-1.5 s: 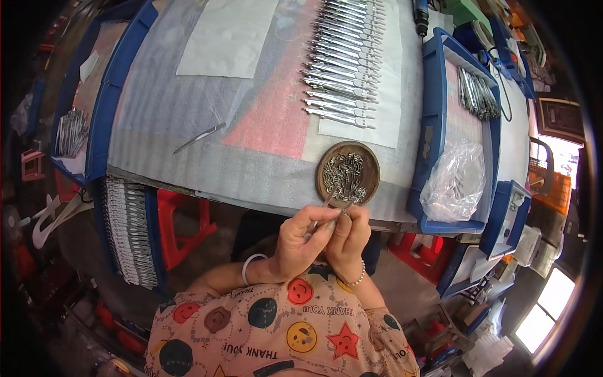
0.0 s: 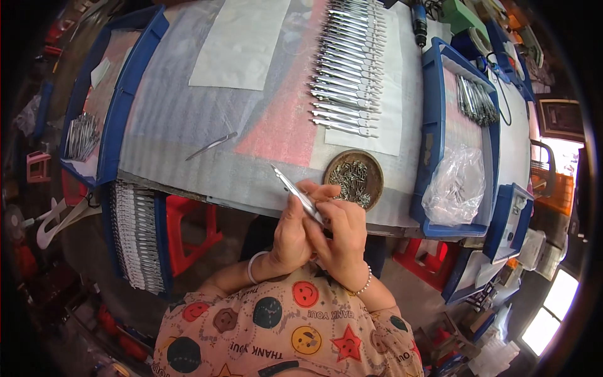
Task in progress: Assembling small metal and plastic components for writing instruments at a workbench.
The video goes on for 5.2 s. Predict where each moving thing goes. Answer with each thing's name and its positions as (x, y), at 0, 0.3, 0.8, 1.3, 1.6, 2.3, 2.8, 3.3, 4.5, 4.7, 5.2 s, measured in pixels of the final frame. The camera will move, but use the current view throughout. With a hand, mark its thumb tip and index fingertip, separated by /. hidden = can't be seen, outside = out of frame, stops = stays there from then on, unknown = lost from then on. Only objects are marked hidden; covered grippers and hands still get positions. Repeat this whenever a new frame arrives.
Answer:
silver compass with white cap: (300, 196) (314, 217) (325, 233) (325, 246) (322, 240) (335, 160) (341, 110) (340, 108) (345, 111) stops
slim silver compass leg: (212, 145) (212, 145) (212, 145) (212, 145) (212, 145) (212, 145) (212, 145) (212, 145) (291, 209) (304, 227) (313, 235)
left hand: (290, 196)/(315, 187) (266, 233)/(308, 182) (319, 246)/(330, 242) (328, 230)/(337, 252) (326, 221)/(334, 244) (325, 225)/(340, 236) (243, 186)/(272, 180) (213, 185)/(221, 168) (282, 211)/(271, 202) (292, 233)/(285, 225) (309, 243)/(311, 238)
right hand: (315, 220)/(325, 205) (332, 227)/(337, 216) (340, 233)/(339, 207) (372, 178)/(365, 202) (358, 168)/(348, 187) (334, 269)/(325, 254) (363, 115)/(362, 109) (359, 113)/(359, 106) (324, 231)/(320, 207) (334, 230)/(330, 215) (316, 231)/(315, 225)

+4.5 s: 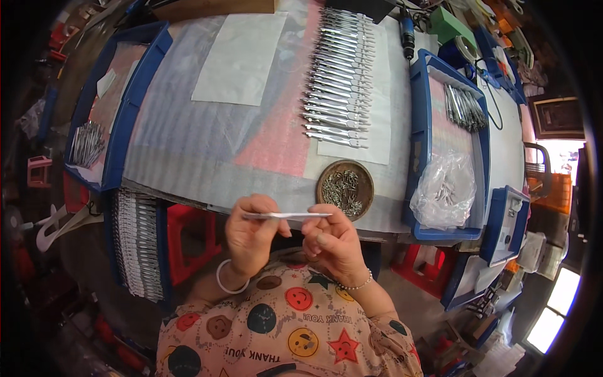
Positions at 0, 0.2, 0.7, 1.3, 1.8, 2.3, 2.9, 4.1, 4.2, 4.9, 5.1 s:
slim silver compass leg: (286, 216) (299, 233) (308, 241) (309, 253) (311, 252) (312, 244) (321, 247) (321, 246) (321, 246) (303, 227) (291, 226)
left hand: (278, 216)/(267, 207) (287, 238)/(281, 230) (304, 248)/(306, 243) (310, 244)/(315, 243) (313, 242)/(318, 241) (313, 240)/(317, 240) (322, 233)/(332, 238) (325, 243)/(327, 240) (324, 242)/(327, 239) (298, 220)/(302, 219) (286, 215)/(290, 216)
right hand: (318, 235)/(313, 213) (327, 234)/(322, 219) (311, 236)/(310, 230) (316, 228)/(314, 230) (318, 227)/(313, 229) (321, 222)/(317, 222) (330, 219)/(326, 224) (332, 220)/(326, 224) (332, 220)/(326, 224) (352, 258)/(343, 240) (457, 156)/(454, 147)

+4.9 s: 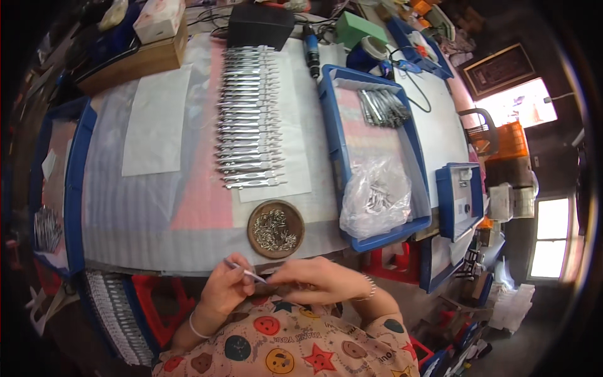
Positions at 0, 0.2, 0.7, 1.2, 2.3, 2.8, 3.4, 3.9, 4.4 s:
slim silver compass leg: (246, 271) (238, 271) (242, 281) (244, 283) hidden hidden (288, 272) (289, 268) (289, 274)
second silver compass leg: hidden hidden hidden (368, 101) hidden hidden (298, 283) (297, 265) (296, 271)
left hand: (238, 267)/(243, 265) (226, 265)/(231, 265) (234, 274)/(242, 275) (241, 273)/(246, 259) (281, 258)/(282, 255) (290, 254)/(295, 249) (282, 270)/(286, 262) (283, 276)/(288, 269) (286, 280)/(288, 274)
right hand: (294, 290)/(279, 276) (373, 165)/(368, 156) (365, 100)/(365, 99) (375, 102)/(376, 99) (300, 269)/(294, 258) (303, 257)/(297, 246) (305, 269)/(300, 265) (293, 270)/(294, 264) (292, 275)/(294, 269)

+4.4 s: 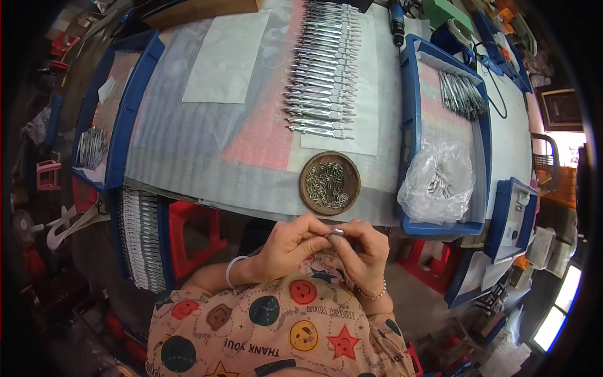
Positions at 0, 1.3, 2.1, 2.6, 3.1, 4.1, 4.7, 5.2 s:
slim silver compass leg: (330, 234) (329, 238) (328, 241) (330, 242) (327, 249) (334, 248) (332, 260) (328, 258)
second silver compass leg: (338, 233) (336, 236) (336, 237) (337, 237) (331, 251) (335, 250) (333, 263) (329, 260)
left hand: (325, 240)/(328, 234) (328, 250)/(325, 247) (328, 250)/(327, 249) (332, 251)/(327, 250) (339, 237)/(332, 235) (339, 218)/(348, 236) (337, 242)/(344, 262) (334, 241)/(339, 260)
right hand: (332, 236)/(336, 230) (332, 240)/(335, 237) (333, 241)/(337, 241) (336, 241)/(339, 239) (343, 215)/(349, 222) (351, 227)/(352, 233) (430, 207)/(432, 201) (422, 190)/(425, 182)

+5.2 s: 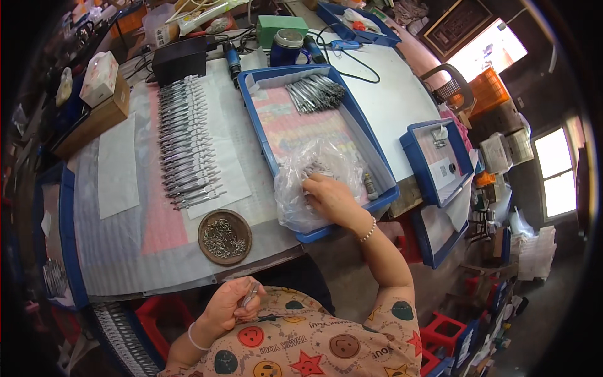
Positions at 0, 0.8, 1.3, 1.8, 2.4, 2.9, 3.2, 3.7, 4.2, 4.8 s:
white plastic compass cap: hidden hidden hidden (329, 189) (261, 269) (260, 273) (255, 281) (248, 279) (236, 286) (243, 285)
left hand: (246, 281)/(260, 294) (250, 282)/(262, 296) (251, 283)/(264, 296) (250, 287)/(264, 298) (250, 278)/(267, 294) (249, 282)/(265, 298) (242, 282)/(260, 297) (236, 282)/(255, 294) (231, 278)/(247, 292) (241, 277)/(255, 292)
right hand: (311, 197)/(309, 190) (308, 189)/(309, 186) (302, 201)/(302, 193) (329, 193)/(328, 182) (265, 273)/(262, 258) (260, 274)/(259, 263) (259, 281)/(254, 272) (253, 258)/(238, 244) (230, 232)/(230, 252) (247, 232)/(244, 248)

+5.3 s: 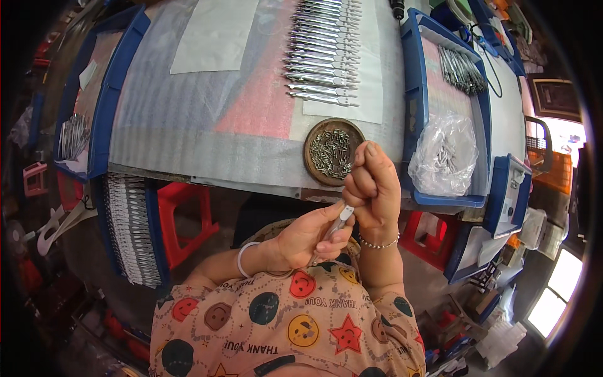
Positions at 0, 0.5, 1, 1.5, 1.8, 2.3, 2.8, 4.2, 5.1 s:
slim silver compass leg: (333, 230) (329, 226) (327, 221) (322, 215) (297, 206) (293, 206) (304, 203) (313, 225) (312, 224)
second silver compass leg: (334, 231) (331, 227) (329, 222) (324, 216) (299, 207) (295, 206) (306, 204) (315, 226) (314, 225)
white plastic compass cap: (346, 214) (342, 209) (339, 206) (335, 199) (309, 186) (305, 186) (315, 182) (325, 203) (324, 206)
left hand: (338, 201)/(353, 223) (333, 197)/(346, 216) (331, 194)/(345, 213) (324, 187)/(338, 210) (297, 179)/(315, 197) (292, 180)/(311, 197) (303, 176)/(320, 191) (316, 204)/(336, 201) (311, 197)/(328, 214)
right hand: (374, 146)/(364, 162) (361, 139)/(352, 158) (358, 133)/(348, 151) (361, 130)/(351, 140) (342, 157)/(344, 143) (333, 154)/(335, 148) (331, 189)/(335, 186) (321, 208)/(317, 201) (336, 180)/(332, 176)

